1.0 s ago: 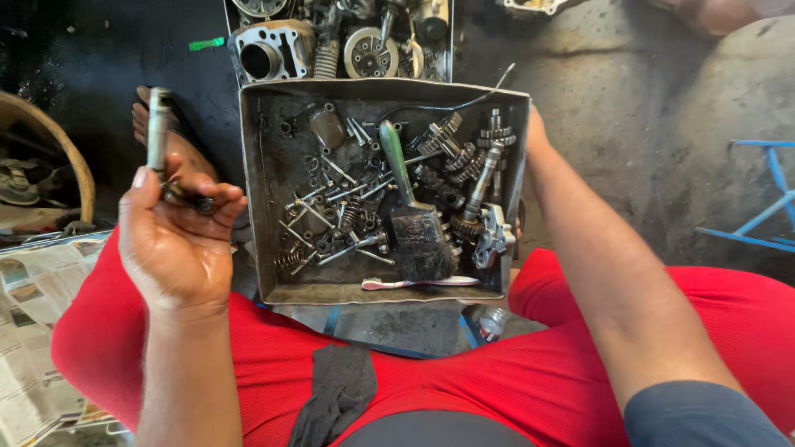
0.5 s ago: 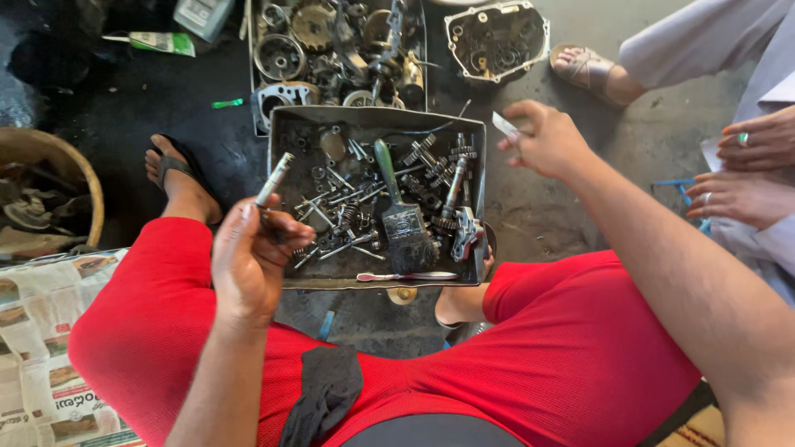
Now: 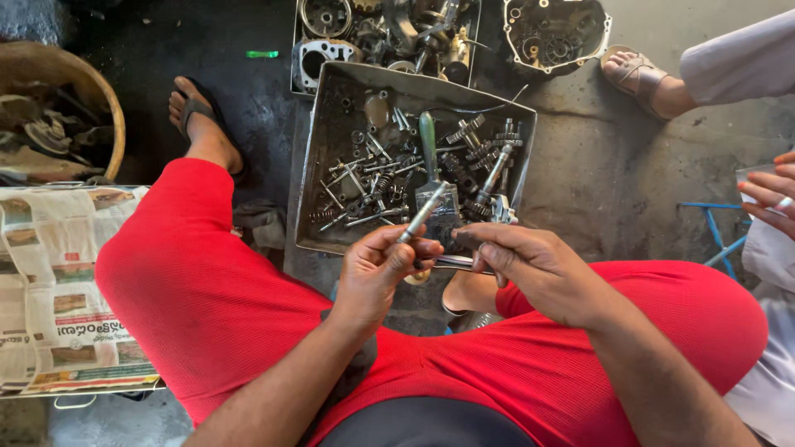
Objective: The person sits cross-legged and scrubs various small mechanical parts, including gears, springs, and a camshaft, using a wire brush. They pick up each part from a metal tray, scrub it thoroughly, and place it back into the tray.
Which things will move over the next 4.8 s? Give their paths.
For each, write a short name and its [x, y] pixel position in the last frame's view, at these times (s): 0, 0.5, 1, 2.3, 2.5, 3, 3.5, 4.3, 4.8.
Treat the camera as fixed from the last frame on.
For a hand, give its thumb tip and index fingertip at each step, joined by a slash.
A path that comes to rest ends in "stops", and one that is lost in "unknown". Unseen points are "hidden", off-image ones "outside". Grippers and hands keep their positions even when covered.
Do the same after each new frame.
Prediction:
steel shaft with lever arm: [421, 216] [436, 227] [441, 233] [443, 234] [444, 233] [444, 233] [444, 229] [435, 235] [444, 233]
flat metal scraper blade: [462, 262] [448, 258] [441, 257] [466, 295] [462, 293] [468, 292] [461, 281] [449, 243] [434, 250]
left hand: [407, 248]/[419, 232] [422, 268]/[430, 244] [414, 263]/[436, 251] [425, 272]/[434, 248] [422, 270]/[435, 247] [424, 268]/[436, 245] [421, 262]/[436, 252] [419, 261]/[434, 252] [418, 264]/[437, 258]
right hand: [489, 253]/[466, 235] [464, 275]/[459, 255] [449, 265]/[448, 243] [456, 267]/[450, 264] [453, 265]/[445, 265] [453, 265]/[449, 266] [452, 260]/[446, 260] [463, 258]/[450, 222] [452, 269]/[441, 234]

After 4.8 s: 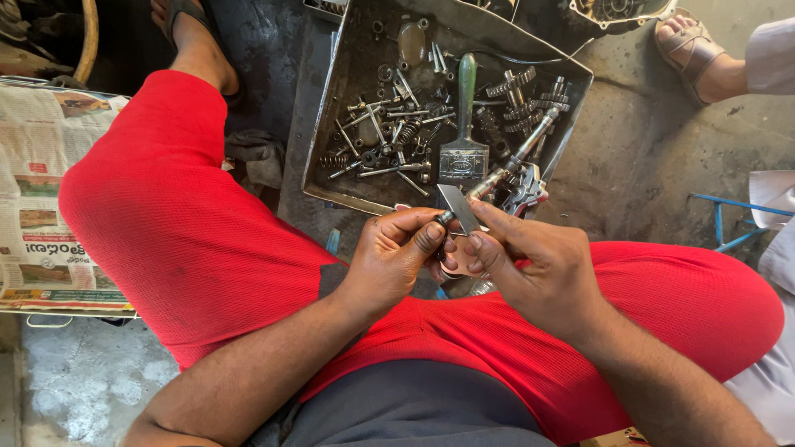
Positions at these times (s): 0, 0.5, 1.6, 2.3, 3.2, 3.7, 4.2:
steel shaft with lever arm: [472, 197] [471, 205] [475, 205] [477, 201] [465, 250] [480, 254] [384, 132]
flat metal scraper blade: [465, 217] [462, 223] [469, 234] [469, 228] [476, 210] [505, 185] [467, 220]
left hand: [439, 228]/[458, 224] [438, 236]/[456, 224] [443, 248]/[450, 223] [445, 243]/[461, 222] [457, 258]/[464, 244] [453, 277]/[462, 256] [371, 187]/[378, 174]
right hand: [481, 240]/[476, 200] [476, 250]/[464, 207] [482, 256]/[470, 215] [483, 252]/[475, 210] [474, 261]/[473, 239] [509, 227]/[509, 216] [482, 256]/[471, 242]

